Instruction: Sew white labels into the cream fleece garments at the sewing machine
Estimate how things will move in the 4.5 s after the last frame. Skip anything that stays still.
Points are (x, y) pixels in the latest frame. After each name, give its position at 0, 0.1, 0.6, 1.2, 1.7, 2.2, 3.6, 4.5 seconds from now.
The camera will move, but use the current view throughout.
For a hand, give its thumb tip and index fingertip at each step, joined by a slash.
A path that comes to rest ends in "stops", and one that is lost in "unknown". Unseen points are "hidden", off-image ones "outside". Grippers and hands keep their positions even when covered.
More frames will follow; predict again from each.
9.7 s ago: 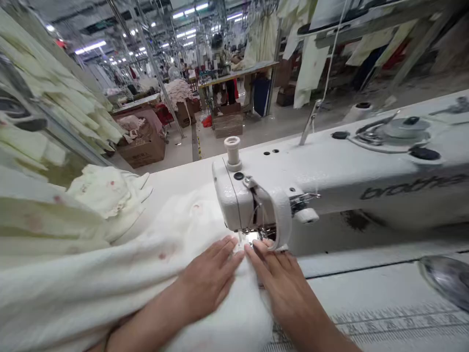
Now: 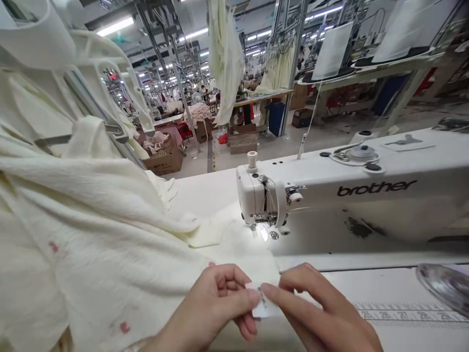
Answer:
cream fleece garment: (110, 249) (110, 249) (149, 245) (172, 237) (173, 239) (172, 242) (172, 228) (172, 227)
small white label: (262, 301) (258, 287) (253, 254) (265, 254) (264, 255) (263, 253) (260, 235) (258, 234)
left hand: (263, 286)/(252, 299) (265, 280)/(248, 290) (252, 250)/(248, 260) (261, 248)/(258, 254) (259, 250)/(258, 256) (255, 262)/(261, 250) (248, 270)/(261, 246) (247, 257)/(256, 243)

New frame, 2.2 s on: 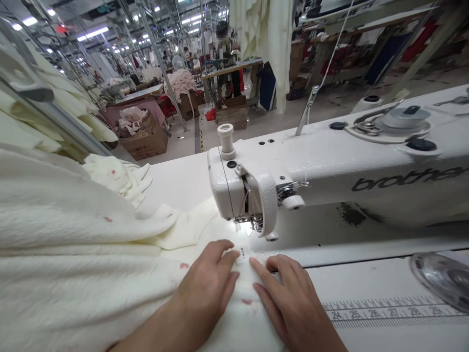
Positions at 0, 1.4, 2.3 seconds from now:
cream fleece garment: (125, 259) (125, 238) (126, 237)
small white label: (244, 254) (242, 232) (240, 231)
left hand: (234, 267)/(242, 251) (227, 273)/(242, 246) (226, 259)/(237, 242)
right hand: (262, 282)/(251, 259) (272, 255)/(245, 238) (271, 253)/(242, 235)

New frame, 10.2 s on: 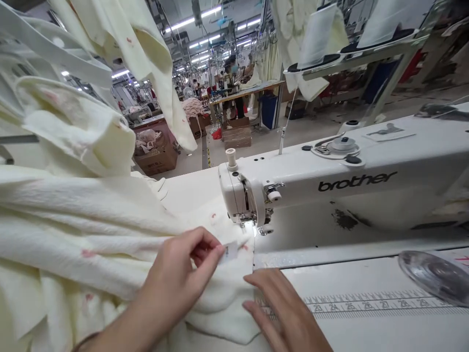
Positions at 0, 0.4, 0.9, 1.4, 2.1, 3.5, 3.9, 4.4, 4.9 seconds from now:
cream fleece garment: (117, 235) (139, 238) (147, 238) (151, 242) (150, 244) (155, 233) stops
small white label: (229, 251) (236, 233) (246, 251) (247, 256) (246, 254) (246, 234) (245, 238) (245, 235) (245, 234)
left hand: (227, 253)/(223, 263) (230, 242)/(233, 245) (240, 245)/(239, 252) (243, 253)/(241, 257) (233, 258)/(239, 247) (236, 272)/(243, 244) (235, 271)/(243, 245) (237, 270)/(243, 243) (237, 267)/(243, 241)
right hand: (255, 296)/(245, 287) (260, 296)/(262, 305) (263, 280)/(257, 269) (266, 284)/(254, 258) (268, 286)/(253, 258) (264, 239)/(249, 230) (274, 267)/(248, 244) (268, 258)/(247, 240) (270, 255)/(247, 237)

